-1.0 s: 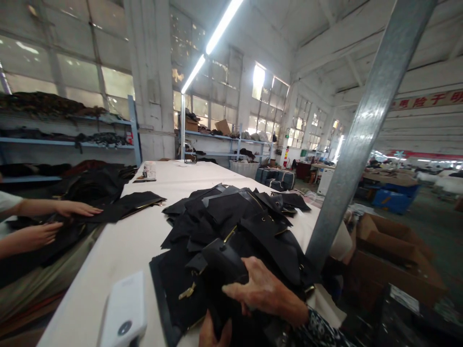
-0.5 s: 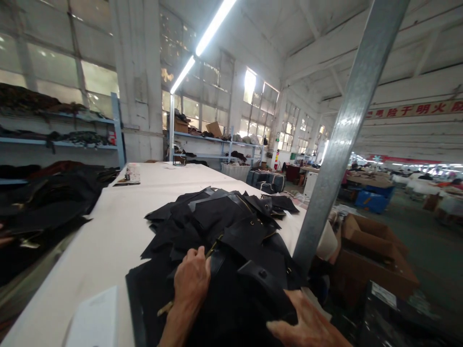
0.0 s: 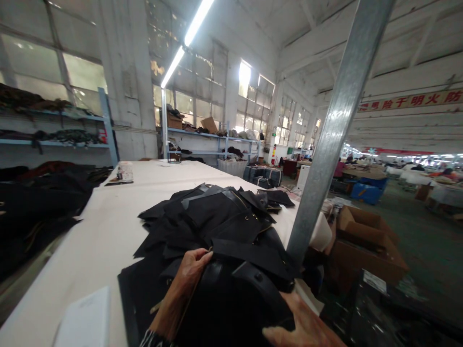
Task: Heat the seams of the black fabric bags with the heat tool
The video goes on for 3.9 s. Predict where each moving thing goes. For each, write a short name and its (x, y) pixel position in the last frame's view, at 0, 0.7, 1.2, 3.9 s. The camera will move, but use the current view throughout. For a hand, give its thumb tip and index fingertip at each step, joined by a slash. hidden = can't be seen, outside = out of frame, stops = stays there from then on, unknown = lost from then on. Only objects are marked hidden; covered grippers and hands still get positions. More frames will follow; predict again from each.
black handheld heat tool: (262, 287) (258, 308) (266, 290) hidden
black fabric bag panel with gold zipper: (228, 294) (227, 326) (236, 328) (221, 274)
left hand: (214, 251)/(215, 259) (211, 283)/(215, 285) (213, 287)/(215, 305) (216, 330)/(233, 312)
right hand: (269, 342)/(267, 328) outside (271, 329)/(272, 303) unknown

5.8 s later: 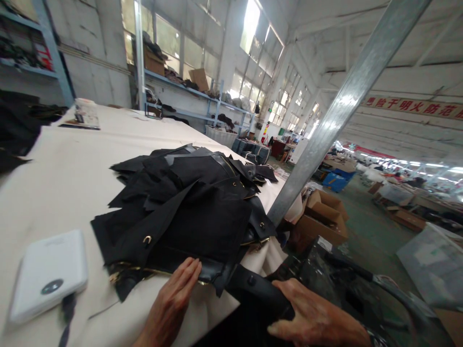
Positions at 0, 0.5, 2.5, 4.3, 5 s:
black handheld heat tool: (259, 291) (241, 283) (195, 268) (284, 285) hidden
black fabric bag panel with gold zipper: (197, 231) (197, 231) (200, 225) (181, 232) (206, 235)
left hand: (186, 287)/(201, 267) (185, 286)/(203, 268) (141, 255)/(145, 246) (116, 248)/(106, 230) (193, 267)/(209, 245)
right hand: (275, 333)/(268, 297) (256, 317)/(255, 293) (209, 313)/(207, 259) (291, 326)/(285, 319) unknown

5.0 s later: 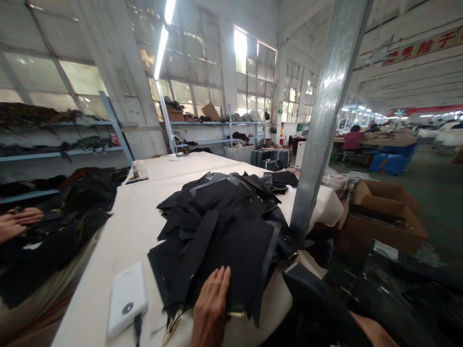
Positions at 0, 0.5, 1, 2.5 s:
black fabric bag panel with gold zipper: (224, 258) (189, 269) (171, 280) (170, 259)
left hand: (218, 290)/(228, 268) (161, 278)/(165, 269) (131, 310)/(143, 299) (145, 291)/(130, 274)

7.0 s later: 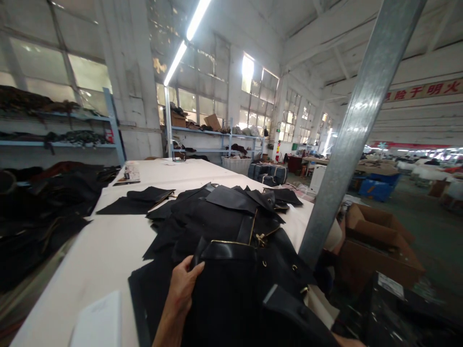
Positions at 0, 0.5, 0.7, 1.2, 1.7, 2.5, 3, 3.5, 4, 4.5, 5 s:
black handheld heat tool: hidden (229, 284) (232, 282) (300, 288) (304, 299) (282, 275) (331, 295) (347, 310) outside (339, 336) (302, 311)
black fabric bag panel with gold zipper: (228, 287) (216, 315) (216, 322) (241, 314) (229, 309) (235, 313) (229, 303) (215, 261) (229, 274) (232, 267) (228, 265)
left hand: (207, 262)/(205, 261) (211, 295)/(211, 273) (205, 291)/(205, 272) (206, 281)/(202, 280) (261, 293)/(257, 293) (254, 293)/(247, 278) (229, 258)/(222, 254) (211, 214)/(209, 204) (259, 299)/(268, 289) (248, 276)/(253, 260) (244, 283)/(251, 264)

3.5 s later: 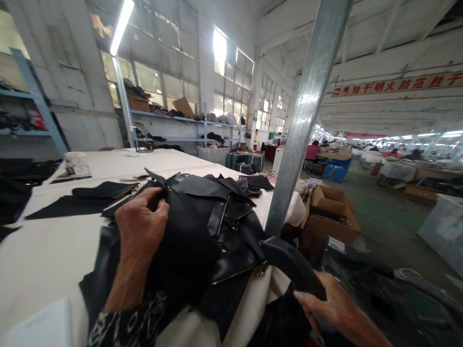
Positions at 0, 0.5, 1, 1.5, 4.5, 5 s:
black handheld heat tool: (292, 266) (293, 293) (286, 287) (260, 275) (276, 262) (243, 255)
black fabric bag panel with gold zipper: (174, 246) (196, 257) (199, 251) (196, 250) (203, 245) (197, 255)
left hand: (167, 200)/(165, 190) (224, 273)/(234, 264) (215, 256)/(221, 242) (213, 263)/(220, 246) (196, 226)/(201, 213) (202, 273)/(207, 258)
right hand: (295, 292)/(305, 304) (302, 324)/(299, 313) (291, 324)/(286, 312) (266, 303)/(267, 301) (277, 293)/(282, 300) unknown

